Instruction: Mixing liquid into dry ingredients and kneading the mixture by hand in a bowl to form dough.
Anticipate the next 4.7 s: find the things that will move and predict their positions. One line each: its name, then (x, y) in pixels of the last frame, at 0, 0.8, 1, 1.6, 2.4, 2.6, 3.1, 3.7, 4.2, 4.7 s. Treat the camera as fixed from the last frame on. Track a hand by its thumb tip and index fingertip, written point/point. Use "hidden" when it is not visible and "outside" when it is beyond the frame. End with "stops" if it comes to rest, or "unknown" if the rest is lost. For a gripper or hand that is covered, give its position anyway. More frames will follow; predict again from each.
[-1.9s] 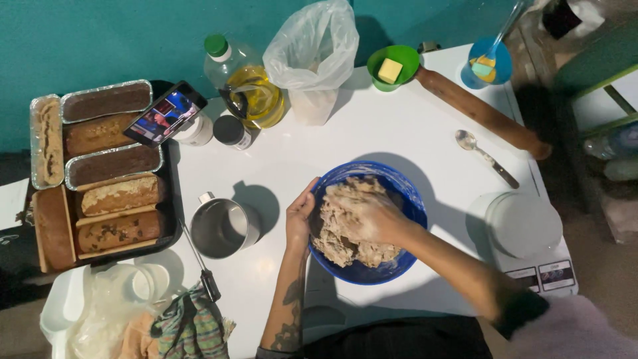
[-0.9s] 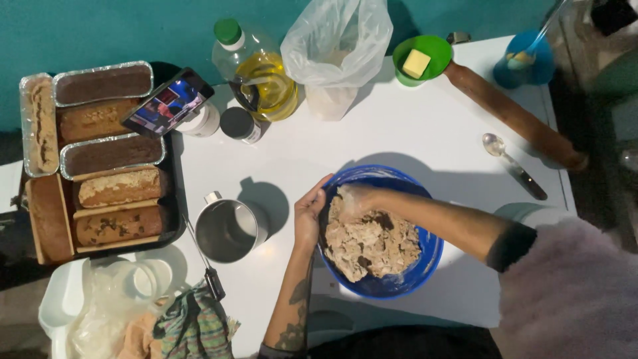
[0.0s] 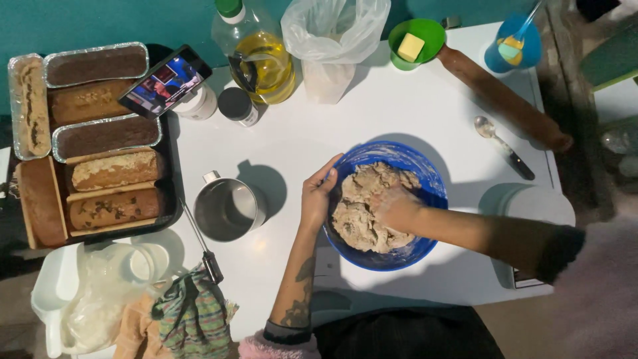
blue mixing bowl: (386, 205) (382, 209) (385, 207) (387, 224) (381, 222) (382, 217) (383, 213) (380, 212) (383, 215) (382, 209)
lump of beige dough: (374, 207) (371, 209) (369, 208) (385, 223) (373, 224) (377, 219) (367, 211) (371, 212) (376, 214) (379, 210)
left hand: (336, 169)/(341, 157) (333, 172)/(339, 160) (335, 170)/(340, 158) (345, 199)/(338, 180) (327, 182)/(334, 170) (328, 181)/(333, 171) (330, 180)/(333, 168) (324, 191)/(322, 176) (326, 180)/(328, 168) (290, 182)/(330, 167)
right hand: (380, 217)/(380, 208) (392, 240)/(372, 214) (375, 200)/(361, 190) (402, 239)/(389, 197) (377, 258)/(359, 252) (405, 260)/(388, 248) (364, 217)/(358, 214) (389, 222)/(372, 174) (344, 239)/(337, 220) (345, 228)/(329, 218)

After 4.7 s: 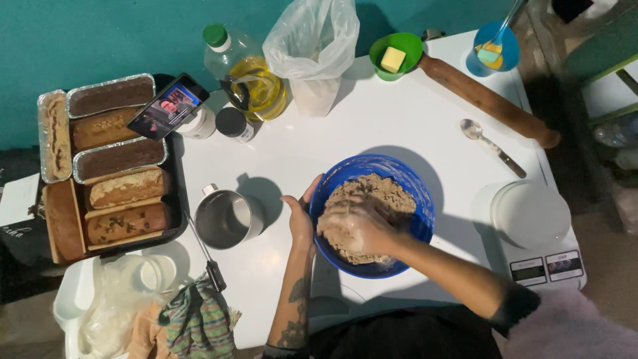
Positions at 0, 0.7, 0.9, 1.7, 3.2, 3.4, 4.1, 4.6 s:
blue mixing bowl: (372, 215) (377, 219) (375, 218) (373, 230) (378, 221) (375, 219) (378, 228) (373, 222)
lump of beige dough: (369, 216) (371, 219) (370, 217) (371, 236) (369, 222) (369, 219) (371, 226) (361, 231)
left hand: (281, 195)/(321, 178) (281, 200)/(325, 179) (279, 200)/(322, 180) (316, 195)/(318, 180) (338, 181)/(338, 166) (327, 216)/(316, 197) (323, 214)/(315, 198) (321, 179)/(325, 168)
right hand: (336, 236)/(320, 226) (334, 204)/(327, 190) (349, 243)/(337, 228) (333, 214)/(334, 207) (389, 243)/(367, 214) (377, 215)/(366, 181) (368, 196)/(368, 184) (341, 241)/(333, 229)

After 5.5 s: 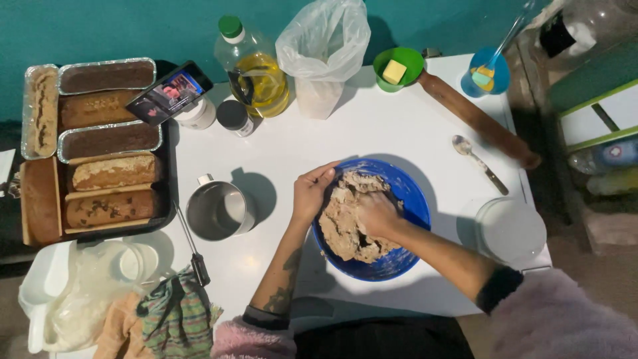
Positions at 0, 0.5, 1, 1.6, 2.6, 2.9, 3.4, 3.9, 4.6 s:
lump of beige dough: (359, 217) (359, 223) (361, 222) (363, 217) (366, 219) (364, 219) (359, 228) (371, 224) (353, 217)
left hand: (333, 171)/(337, 165) (317, 190)/(327, 179) (321, 185)/(327, 174) (322, 183)/(327, 173) (314, 207)/(318, 191) (319, 209)/(318, 192) (316, 194)/(318, 181) (321, 190)/(321, 179) (323, 172)/(327, 164)
right hand: (368, 222)/(362, 207) (360, 224)/(348, 191) (354, 223)/(345, 203) (375, 202)/(371, 197) (348, 225)/(334, 211) (369, 187)/(371, 174) (328, 227)/(333, 216) (389, 257)/(376, 247) (352, 223)/(343, 215)

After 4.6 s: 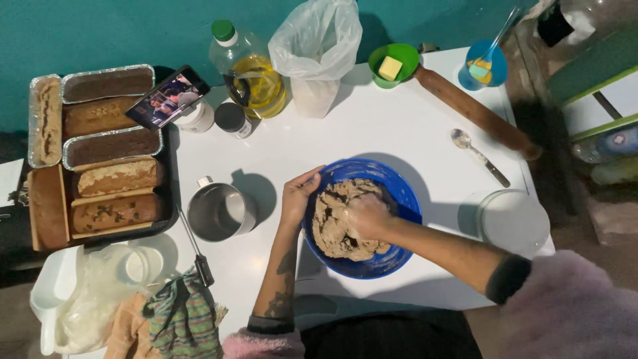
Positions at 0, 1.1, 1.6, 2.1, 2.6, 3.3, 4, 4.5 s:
blue mixing bowl: (362, 218) (364, 217) (364, 224) (367, 220) (372, 223) (371, 215) (373, 227) (384, 233)
lump of beige dough: (352, 219) (355, 219) (353, 223) (360, 216) (372, 222) (371, 227) (369, 222) (386, 232)
left hand: (320, 175)/(324, 167) (321, 177)/(325, 169) (310, 194)/(314, 182) (317, 193)/(319, 181) (321, 232)/(311, 226) (313, 197)/(314, 196) (317, 224)/(308, 217) (341, 193)/(346, 179)
right hand: (351, 225)/(342, 217) (360, 244)/(347, 208) (318, 230)/(320, 222) (378, 245)/(365, 240) (381, 218)/(382, 193) (380, 253)/(369, 245) (374, 250)/(351, 222) (390, 239)/(405, 211)

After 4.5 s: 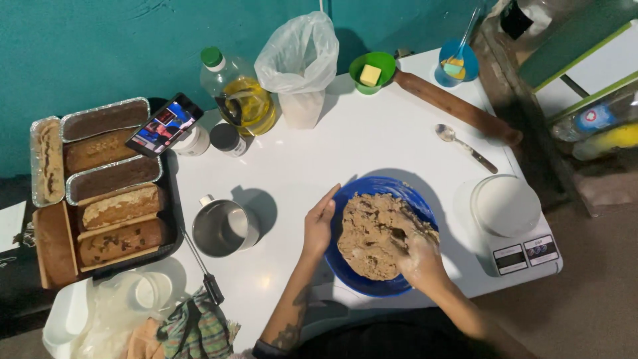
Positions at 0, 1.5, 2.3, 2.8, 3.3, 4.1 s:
blue mixing bowl: (381, 236) (375, 233) (374, 243) (372, 242) (374, 241) (360, 225)
lump of beige dough: (382, 235) (373, 229) (368, 248) (384, 257) (367, 240) (362, 230)
left hand: (335, 203)/(339, 189) (324, 215)/(324, 202) (319, 218)/(323, 205) (324, 213)/(327, 201) (323, 210)/(328, 198) (317, 249)/(304, 247)
right hand: (386, 241)/(398, 213) (377, 218)/(378, 198) (331, 229)/(332, 231) (408, 277)/(393, 266) (361, 239)/(347, 220) (374, 254)/(351, 219)

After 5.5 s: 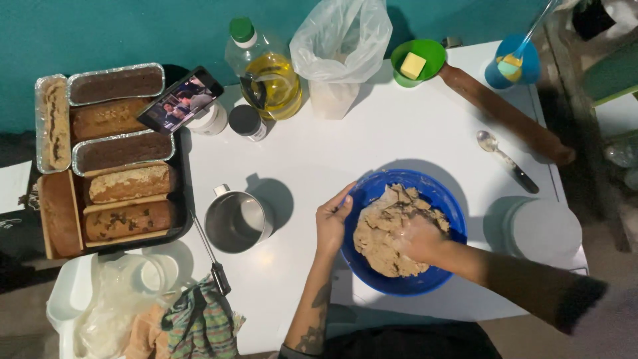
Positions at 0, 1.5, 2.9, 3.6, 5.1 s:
blue mixing bowl: (404, 232) (398, 239) (393, 227) (396, 232) (403, 208)
lump of beige dough: (397, 230) (392, 247) (396, 232) (399, 223) (414, 231)
left hand: (352, 196)/(354, 183) (348, 194)/(350, 184) (339, 213)/(344, 203) (367, 237)/(341, 199) (402, 249)/(381, 195)
right hand: (404, 244)/(397, 236) (349, 242)/(355, 231) (399, 248)/(395, 224) (392, 251)/(413, 206) (403, 254)/(409, 222)

